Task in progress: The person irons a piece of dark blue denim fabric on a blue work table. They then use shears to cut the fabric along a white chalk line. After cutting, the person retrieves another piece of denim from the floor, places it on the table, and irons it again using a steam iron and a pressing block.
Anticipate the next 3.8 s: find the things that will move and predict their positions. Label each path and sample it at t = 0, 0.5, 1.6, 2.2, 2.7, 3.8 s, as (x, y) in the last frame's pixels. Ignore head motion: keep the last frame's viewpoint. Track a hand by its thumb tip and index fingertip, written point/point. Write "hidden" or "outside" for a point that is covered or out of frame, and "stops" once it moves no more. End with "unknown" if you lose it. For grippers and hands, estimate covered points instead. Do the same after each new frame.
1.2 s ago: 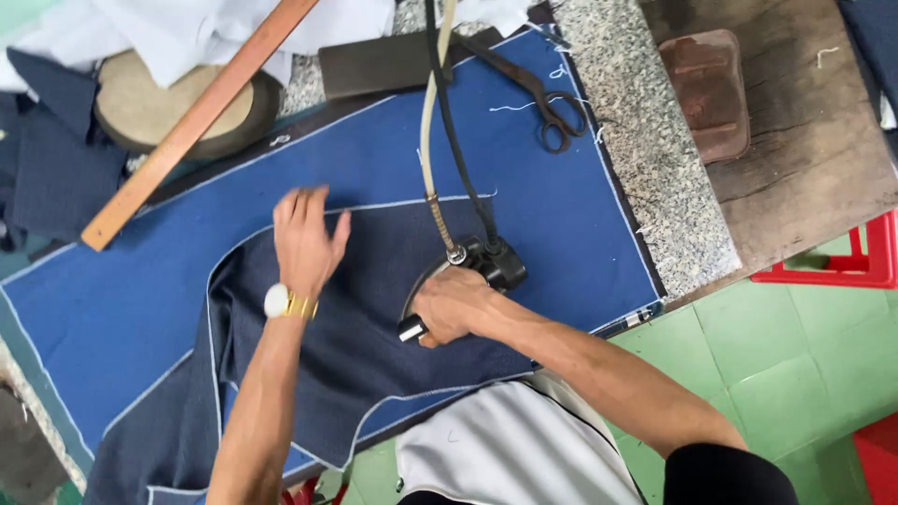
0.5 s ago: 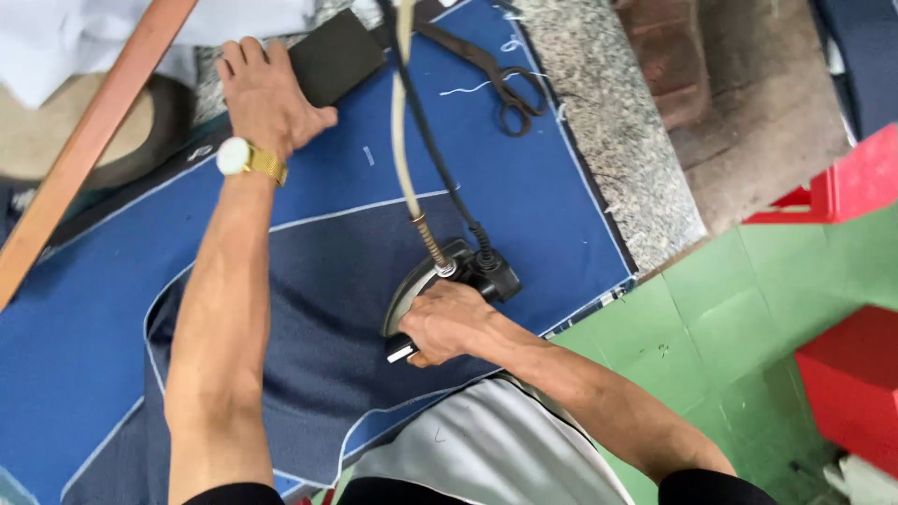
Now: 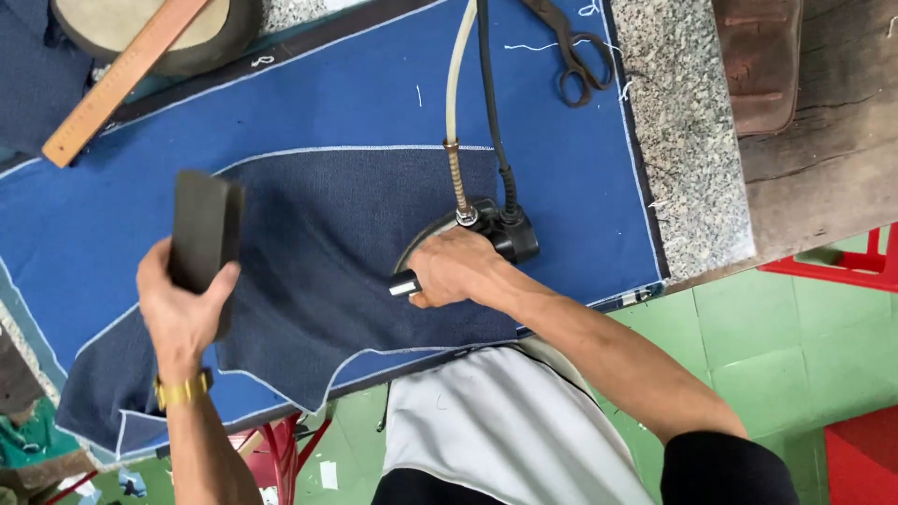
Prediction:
black steam iron: (466, 250) (449, 247) (826, 215) (811, 64) (802, 45) (801, 66)
dark rectangular pressing block: (205, 245) (246, 317) (463, 251) (461, 251) (454, 247) (450, 251)
left hand: (234, 267)/(178, 238) (280, 345)/(209, 323) (457, 278)/(452, 223) (448, 263)/(452, 219) (453, 241)/(450, 213) (455, 279)/(453, 219)
right hand: (412, 300)/(433, 283) (399, 299)/(410, 277) (771, 166)/(797, 183) outside/(810, 42) outside/(835, 21) (519, 208)/(514, 195)

